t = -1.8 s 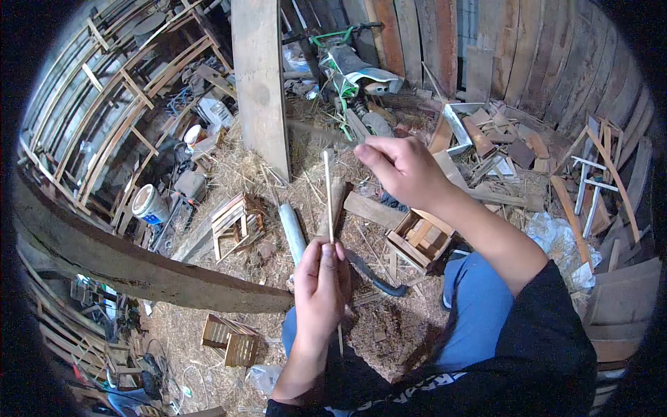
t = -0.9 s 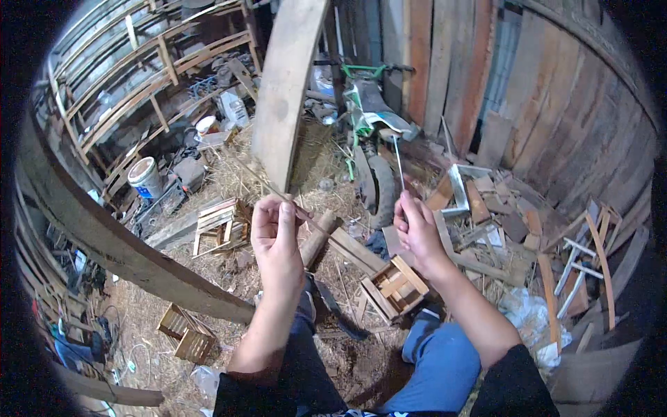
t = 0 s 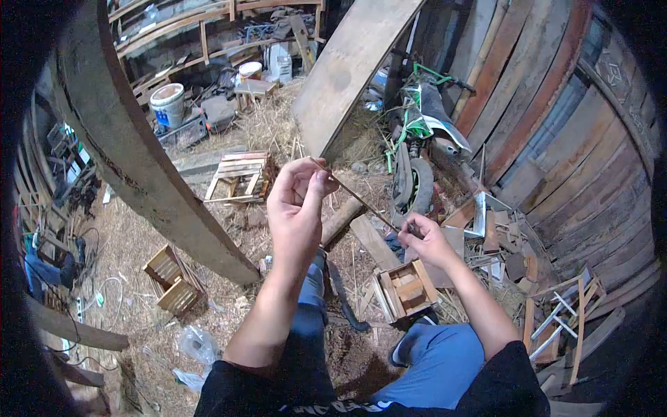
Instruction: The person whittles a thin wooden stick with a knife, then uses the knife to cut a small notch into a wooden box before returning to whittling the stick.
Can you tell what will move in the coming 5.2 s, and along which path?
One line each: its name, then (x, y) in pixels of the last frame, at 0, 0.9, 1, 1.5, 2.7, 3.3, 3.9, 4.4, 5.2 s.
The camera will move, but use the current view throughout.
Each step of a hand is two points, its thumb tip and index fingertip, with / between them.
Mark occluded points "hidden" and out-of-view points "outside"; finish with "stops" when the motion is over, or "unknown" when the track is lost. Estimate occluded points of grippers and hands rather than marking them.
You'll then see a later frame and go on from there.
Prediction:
thin wooden stick: (342, 186) (402, 171) (407, 169) (439, 161) (459, 200) (449, 205) (455, 209) (453, 207) (443, 214)
knife with dark handle: (412, 228) (437, 218) (442, 220) (480, 199) (440, 220) (443, 220) (443, 220) (452, 212) (453, 211)
left hand: (319, 174)/(319, 163) (401, 191)/(401, 187) (419, 193)/(420, 192) (436, 184)/(433, 189) (435, 232)/(437, 235) (429, 233)/(426, 244) (431, 240)/(427, 249) (428, 242)/(424, 248) (422, 243)/(418, 251)
right hand: (398, 235)/(403, 232) (424, 229)/(429, 231) (428, 229)/(436, 233) (481, 203)/(476, 205) (446, 226)/(456, 231) (447, 228)/(452, 231) (448, 227)/(458, 234) (455, 216)/(466, 222) (456, 216)/(461, 226)

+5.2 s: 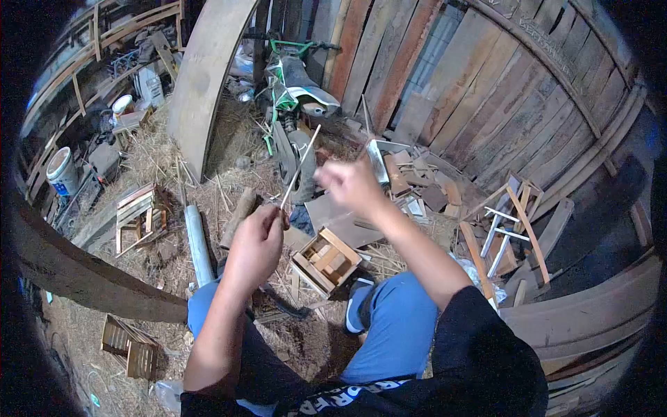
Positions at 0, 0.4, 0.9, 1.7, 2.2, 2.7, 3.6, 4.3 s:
thin wooden stick: (293, 180) (293, 175) (295, 180) (303, 176) (298, 187) (299, 181) (301, 175) (310, 179)
knife with dark handle: (311, 172) (307, 171) (322, 157) (322, 171) (321, 167) (351, 139) (327, 155) (303, 198)
left hand: (281, 219)/(282, 228) (278, 213)/(277, 221) (280, 220)/(278, 224) (285, 217)/(282, 221) (278, 231)/(277, 235) (280, 232)/(274, 229) (288, 214)/(285, 214) (291, 218)/(289, 225)
right hand: (313, 176)/(328, 184) (307, 179)/(325, 184) (320, 163)/(338, 176) (320, 177)/(335, 188) (320, 176)/(331, 186) (355, 145)/(357, 163) (326, 168)/(334, 176) (319, 204)/(329, 206)

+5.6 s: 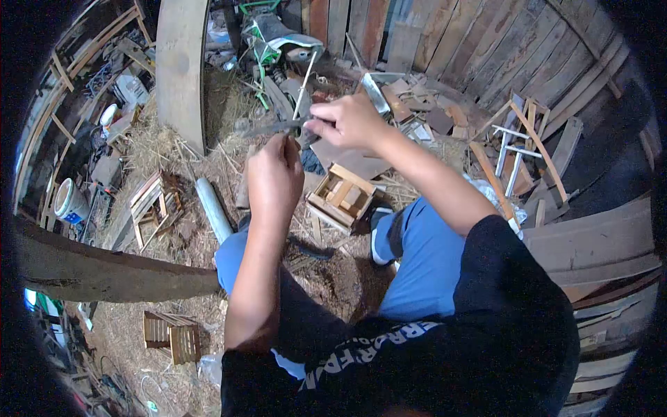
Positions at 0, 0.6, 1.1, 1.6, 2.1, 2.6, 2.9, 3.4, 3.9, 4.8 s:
thin wooden stick: (300, 98) (297, 105) (300, 99) (306, 101) (308, 100) (301, 111) (304, 114) (307, 100) (309, 90) (312, 97)
knife with dark handle: (292, 124) (292, 116) (290, 130) (298, 129) (305, 128) (311, 119) (336, 85) (329, 92) (329, 88) (309, 117)
left hand: (288, 141)/(286, 147) (284, 143)/(289, 152) (287, 140)/(287, 148) (293, 141)/(291, 151) (294, 144)/(291, 153) (289, 154)/(287, 162) (294, 155)/(291, 161) (301, 141)/(311, 147) (304, 135)/(310, 137) (305, 144)/(306, 145)
right hand: (309, 126)/(324, 123) (305, 122)/(321, 120) (305, 129)/(323, 129) (315, 132)/(333, 134) (321, 132)/(336, 132) (317, 122)/(326, 124) (344, 86)/(350, 101) (338, 101)/(347, 109) (337, 96)/(342, 104) (322, 126)/(344, 125)

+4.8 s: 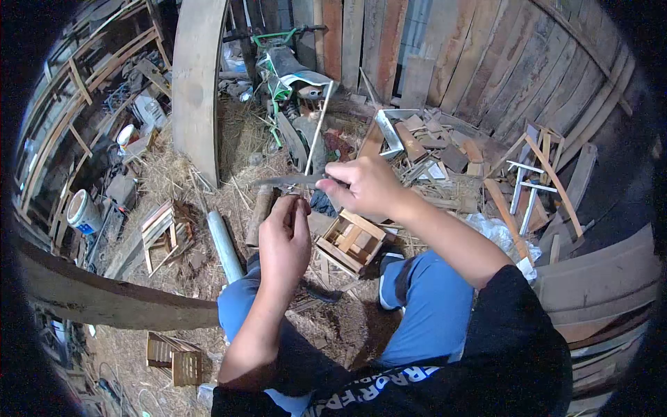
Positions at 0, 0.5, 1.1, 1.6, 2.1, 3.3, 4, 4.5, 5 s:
thin wooden stick: (311, 156) (315, 166) (317, 168) (314, 179) (311, 188) (294, 175) (292, 167) (309, 182) (307, 182)
knife with dark handle: (306, 178) (329, 158) (315, 189) (323, 186) (331, 165) (290, 201) (302, 174) (330, 144) (327, 151)
left hand: (302, 207)/(305, 207) (308, 202)/(313, 211) (306, 204)/(312, 217) (302, 214)/(304, 222) (299, 224)/(297, 228) (282, 212)/(285, 215) (285, 210)/(287, 214) (295, 221)/(294, 223) (292, 222)/(291, 223)
right hand: (320, 190)/(344, 187) (339, 169)/(354, 167) (328, 183)/(350, 183) (333, 189)/(348, 188) (336, 173)/(350, 175) (301, 208)/(323, 205) (308, 183)/(327, 183) (334, 154)/(349, 160) (332, 165)/(342, 171)

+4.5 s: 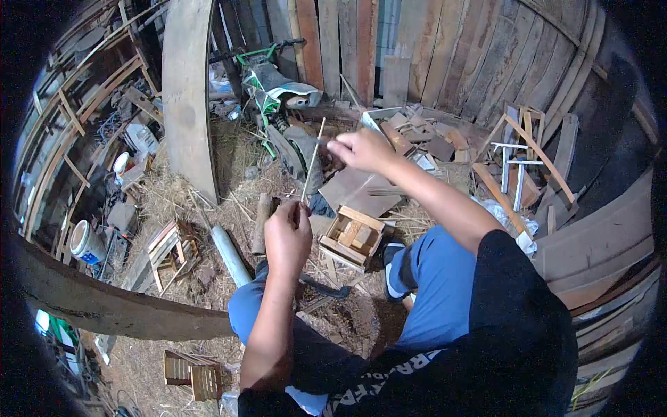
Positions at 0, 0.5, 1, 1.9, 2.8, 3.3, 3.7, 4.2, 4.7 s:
thin wooden stick: (310, 172) (308, 173) (310, 163) (330, 171) (340, 162) (343, 153) (334, 150) (331, 151) (315, 152)
knife with dark handle: (323, 141) (322, 148) (351, 125) (356, 139) (343, 186) (329, 176) (339, 147) (323, 166) (305, 174)
left hand: (301, 207)/(300, 210) (299, 209)/(298, 211) (299, 207)/(300, 211) (312, 213)/(310, 215) (316, 208)/(314, 206) (322, 196)/(321, 201) (321, 188)/(319, 189) (313, 193)/(313, 193) (299, 195)/(300, 197)
right hand: (328, 148)/(342, 153) (327, 158)/(337, 164) (355, 129)/(368, 142) (354, 147)/(374, 156) (355, 197)/(376, 189) (340, 183)/(357, 183) (346, 154)/(365, 165) (336, 172)/(356, 175) (320, 175)/(339, 176)

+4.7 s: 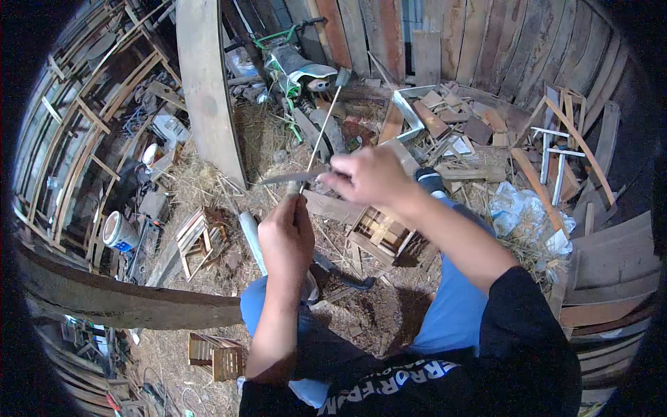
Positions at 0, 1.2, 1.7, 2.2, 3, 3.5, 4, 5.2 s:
thin wooden stick: (315, 153) (278, 158) (286, 166) (291, 169) (271, 158) (284, 155) (289, 161) (328, 156)
knife with dark handle: (307, 176) (277, 174) (290, 157) (307, 129) (280, 148) (286, 150) (293, 149) (349, 93)
left hand: (298, 203)/(299, 205) (265, 212)/(268, 214) (271, 214)/(273, 215) (273, 218)/(275, 219) (264, 204)/(273, 210) (272, 203)/(279, 215) (276, 206)/(280, 215) (317, 193)/(328, 198)
right hand: (323, 178)/(347, 177) (287, 183)/(311, 179) (299, 163)/(324, 165) (315, 139)/(332, 148) (291, 155)/(312, 154) (299, 153)/(319, 155) (308, 147)/(325, 151) (330, 112)/(327, 122)

